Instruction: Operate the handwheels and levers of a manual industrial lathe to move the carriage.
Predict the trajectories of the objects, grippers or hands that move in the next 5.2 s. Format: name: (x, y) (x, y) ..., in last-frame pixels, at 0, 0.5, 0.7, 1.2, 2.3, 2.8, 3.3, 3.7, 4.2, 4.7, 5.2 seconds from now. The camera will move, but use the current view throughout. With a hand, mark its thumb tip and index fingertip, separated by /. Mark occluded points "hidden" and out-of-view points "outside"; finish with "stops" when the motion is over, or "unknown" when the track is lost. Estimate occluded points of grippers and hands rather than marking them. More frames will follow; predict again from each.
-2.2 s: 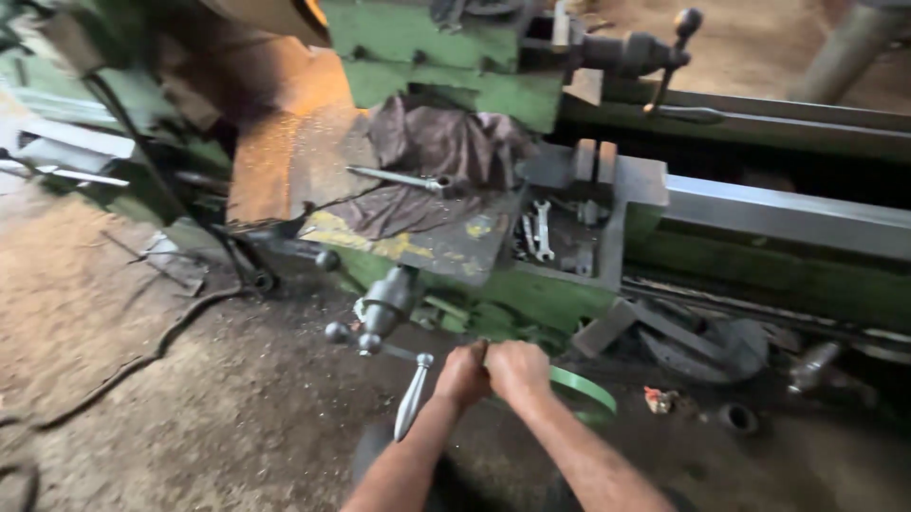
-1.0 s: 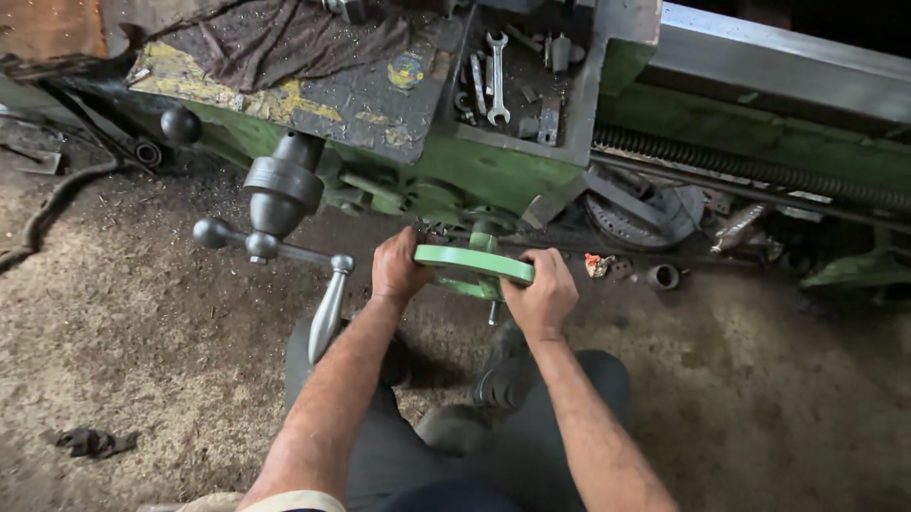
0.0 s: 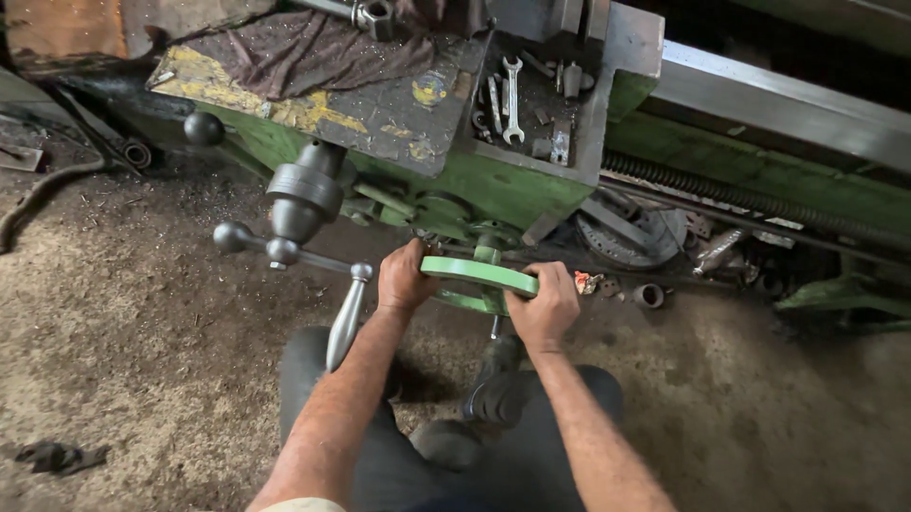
right hand: (508, 280)/(527, 274) (506, 283)/(522, 275) (508, 281)/(527, 275) (509, 287)/(522, 281) (504, 293)/(520, 282) (502, 291)/(517, 284) (500, 291)/(514, 281) (499, 291)/(513, 280) (496, 289)/(508, 281) stops

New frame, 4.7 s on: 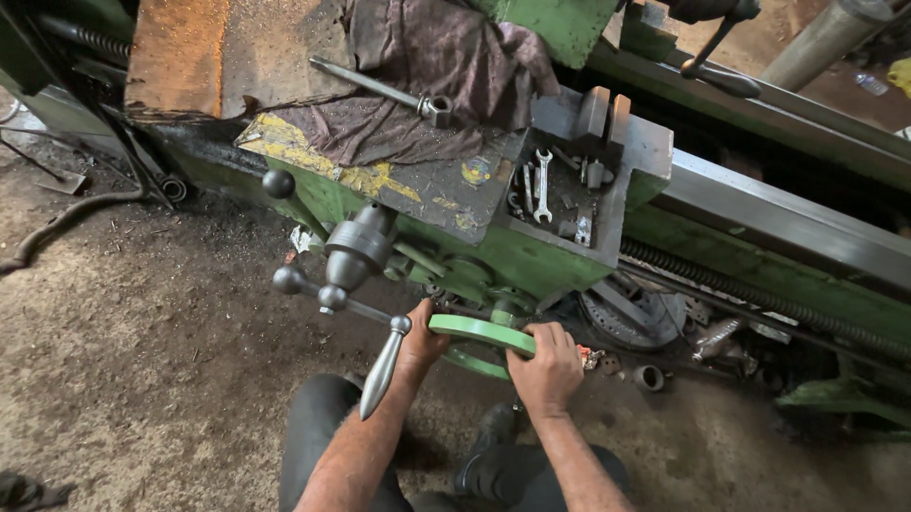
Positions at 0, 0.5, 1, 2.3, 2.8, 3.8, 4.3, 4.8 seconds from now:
green handwheel: (481, 343) (481, 343) (481, 343) (484, 345) (484, 344) (500, 350) (511, 355) (513, 352)
left hand: (448, 322)/(438, 316) (448, 321)/(440, 315) (447, 321)/(439, 316) (446, 317)/(439, 317) (449, 319)/(439, 317) (456, 335)/(439, 316) (487, 342)/(478, 318) (484, 329)/(475, 318)
right hand: (512, 340)/(526, 335) (510, 342)/(524, 335) (509, 340)/(524, 333) (502, 345)/(517, 328) (500, 347)/(515, 323) (498, 349)/(513, 319) (501, 355)/(515, 318) (545, 364)/(558, 347)

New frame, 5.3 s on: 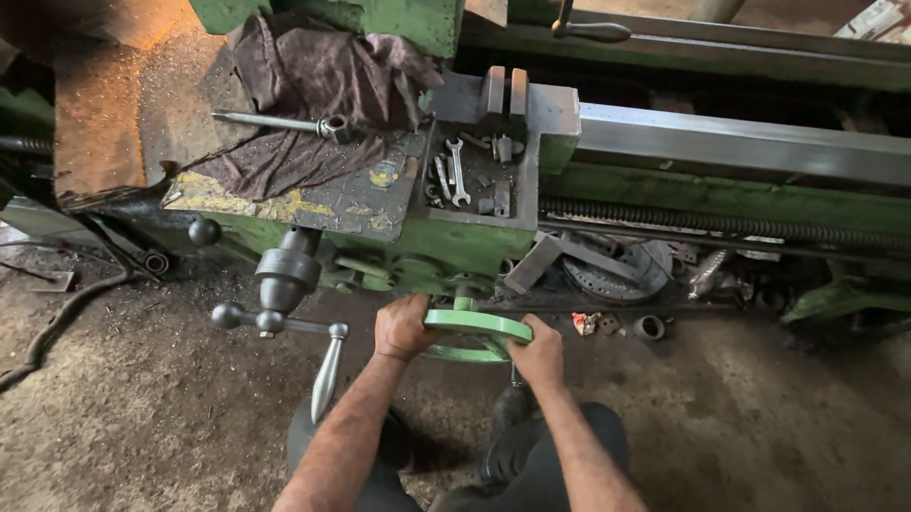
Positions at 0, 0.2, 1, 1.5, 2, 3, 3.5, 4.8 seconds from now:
green handwheel: (473, 333) (474, 333) (474, 333) (475, 333) (470, 335) (467, 338) (469, 336) (457, 347)
right hand: (510, 334)/(519, 330) (511, 333)/(520, 329) (511, 334)/(519, 327) (512, 335)/(520, 327) (509, 332)/(518, 327) (507, 334)/(519, 325) (507, 331)/(520, 326) (462, 341)/(486, 327)

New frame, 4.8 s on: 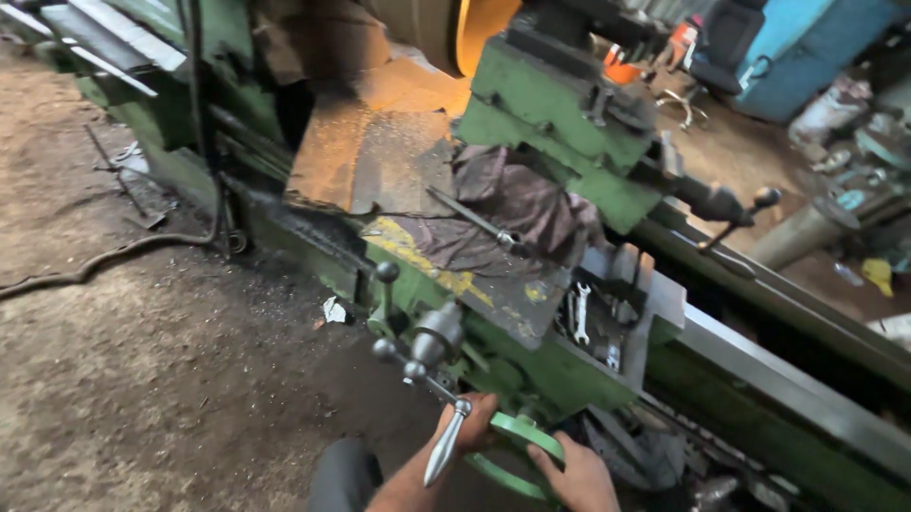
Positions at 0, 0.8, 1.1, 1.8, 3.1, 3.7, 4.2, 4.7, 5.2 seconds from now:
left hand: (499, 430)/(491, 411) (499, 429)/(491, 413) (501, 428)/(488, 412) (498, 431)/(488, 407) (486, 419)/(478, 405) (489, 422)/(475, 409) (492, 420)/(481, 406) (492, 422)/(480, 408) (485, 423)/(472, 413)
right hand: (532, 450)/(552, 445) (523, 444)/(546, 447) (522, 443)/(544, 444) (517, 449)/(543, 443) (509, 442)/(535, 431) (503, 449)/(528, 430) stops

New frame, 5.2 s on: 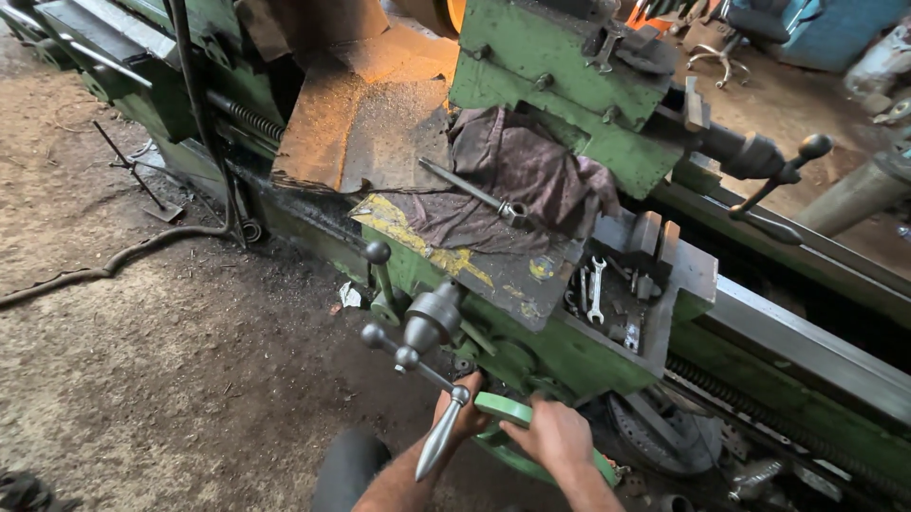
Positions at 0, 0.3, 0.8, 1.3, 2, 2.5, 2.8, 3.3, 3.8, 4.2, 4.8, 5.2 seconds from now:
left hand: (494, 402)/(480, 392) (494, 402)/(482, 391) (494, 402)/(479, 391) (492, 401)/(481, 387) (502, 412)/(501, 381) (500, 404)/(500, 380) (489, 398)/(486, 379) (483, 386)/(480, 372) (482, 379)/(473, 373) stops
right hand: (504, 427)/(536, 414) (504, 428)/(536, 413) (503, 426)/(534, 414) (504, 426)/(534, 413) (507, 422)/(530, 407) (508, 418)/(527, 399) (521, 429)/(530, 398) (540, 426)/(549, 414) stops

